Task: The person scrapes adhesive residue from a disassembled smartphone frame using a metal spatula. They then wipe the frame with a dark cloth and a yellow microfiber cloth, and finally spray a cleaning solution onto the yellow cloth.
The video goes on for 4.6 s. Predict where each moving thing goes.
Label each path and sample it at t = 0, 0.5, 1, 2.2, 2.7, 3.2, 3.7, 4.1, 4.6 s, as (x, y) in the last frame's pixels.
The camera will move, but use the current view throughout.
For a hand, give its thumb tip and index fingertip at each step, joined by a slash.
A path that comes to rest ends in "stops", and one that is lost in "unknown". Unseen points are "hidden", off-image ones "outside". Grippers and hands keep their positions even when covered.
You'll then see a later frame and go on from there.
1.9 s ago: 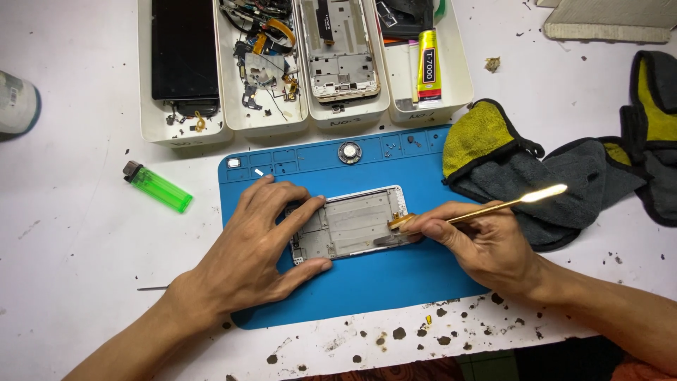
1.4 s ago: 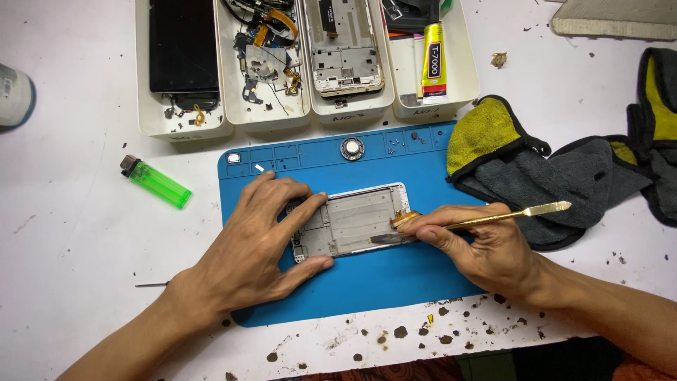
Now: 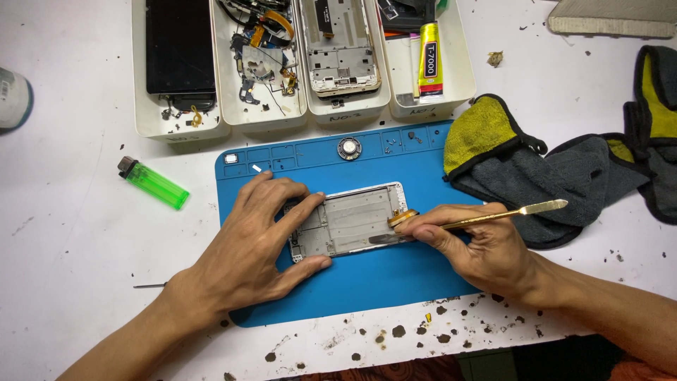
gold metal spatula: (469, 221) (467, 222) (469, 221) (492, 183) (483, 205) (499, 176) (482, 162) (478, 162) (475, 162)
left hand: (329, 263)/(321, 196) (330, 263)/(322, 196) (330, 263)/(322, 196) (337, 274)/(333, 205) (375, 264)/(381, 266) (311, 236)/(292, 237) (227, 210)/(207, 220) (227, 201)/(203, 212) (225, 200)/(205, 213)
right hand: (415, 230)/(403, 227) (413, 231)/(401, 226) (416, 230)/(404, 225) (456, 187)/(427, 196) (444, 210)/(411, 215) (464, 169)/(431, 181) (450, 156)/(428, 169) stops

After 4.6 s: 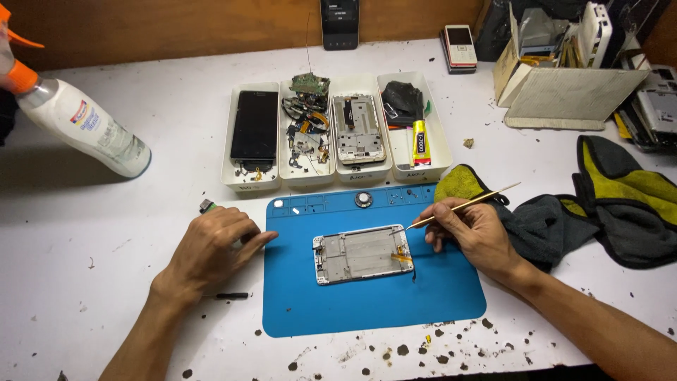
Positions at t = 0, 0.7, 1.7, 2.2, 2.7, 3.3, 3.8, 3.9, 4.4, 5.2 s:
gold metal spatula: (455, 208) (452, 212) (449, 215) (462, 208) (462, 212) (460, 212) (458, 209) (457, 210) (442, 222) (444, 220)
left hand: (273, 230)/(257, 240) (270, 239)/(257, 236) (269, 234)/(257, 231) (270, 232)/(248, 237) (247, 214)/(245, 214) (250, 220)/(251, 206) (286, 228)/(283, 228) (295, 230)/(294, 221) (351, 287)/(358, 236) (330, 250)/(343, 228)
right hand: (436, 205)/(422, 217) (435, 213)/(417, 227) (432, 217)/(417, 233) (451, 204)/(427, 222) (451, 208)/(428, 227) (445, 210)/(425, 217) (437, 208)/(421, 214) (434, 208)/(419, 213) (412, 237)/(407, 232) (419, 225)/(409, 229)

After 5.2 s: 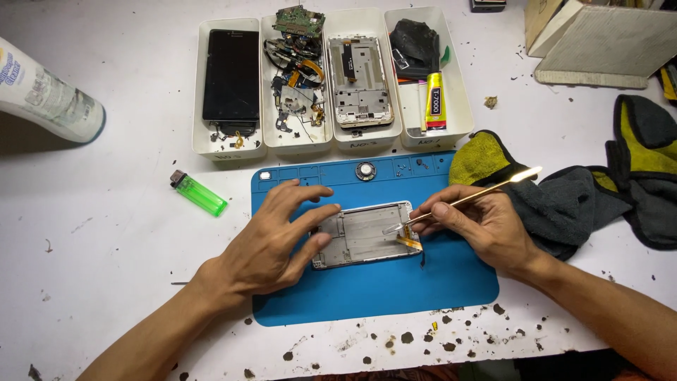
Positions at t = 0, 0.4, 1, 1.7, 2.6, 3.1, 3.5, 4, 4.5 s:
gold metal spatula: (462, 200) (462, 199) (466, 209) (460, 222) (459, 227) (457, 229) stops
left hand: (327, 237)/(342, 209) (264, 192)/(280, 174) (338, 267)/(338, 217) (338, 265)/(345, 224) stops
right hand: (432, 206)/(419, 209) (433, 204)/(420, 208) (432, 210)/(418, 216) (419, 231)/(407, 229) (418, 240)/(408, 232) (415, 242)/(404, 234) stops

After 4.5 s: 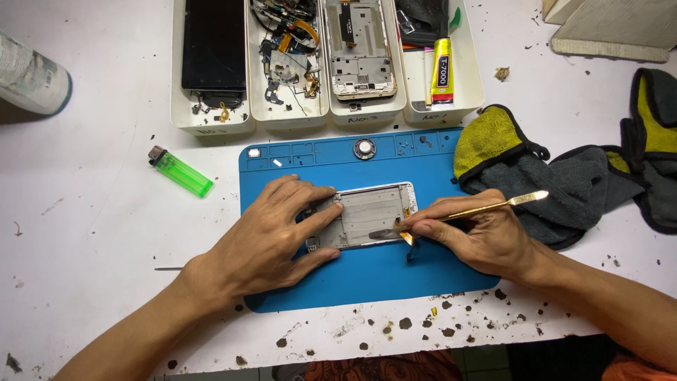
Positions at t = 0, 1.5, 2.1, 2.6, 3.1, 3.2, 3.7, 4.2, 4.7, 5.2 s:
right hand: (414, 228)/(405, 219) (417, 225)/(405, 220) (413, 228)/(403, 221) (411, 229)/(402, 222) (421, 216)/(405, 214) (423, 216)/(407, 215) (417, 224)/(403, 219) (413, 228)/(403, 221) (411, 228)/(400, 221) (419, 220)/(405, 217)

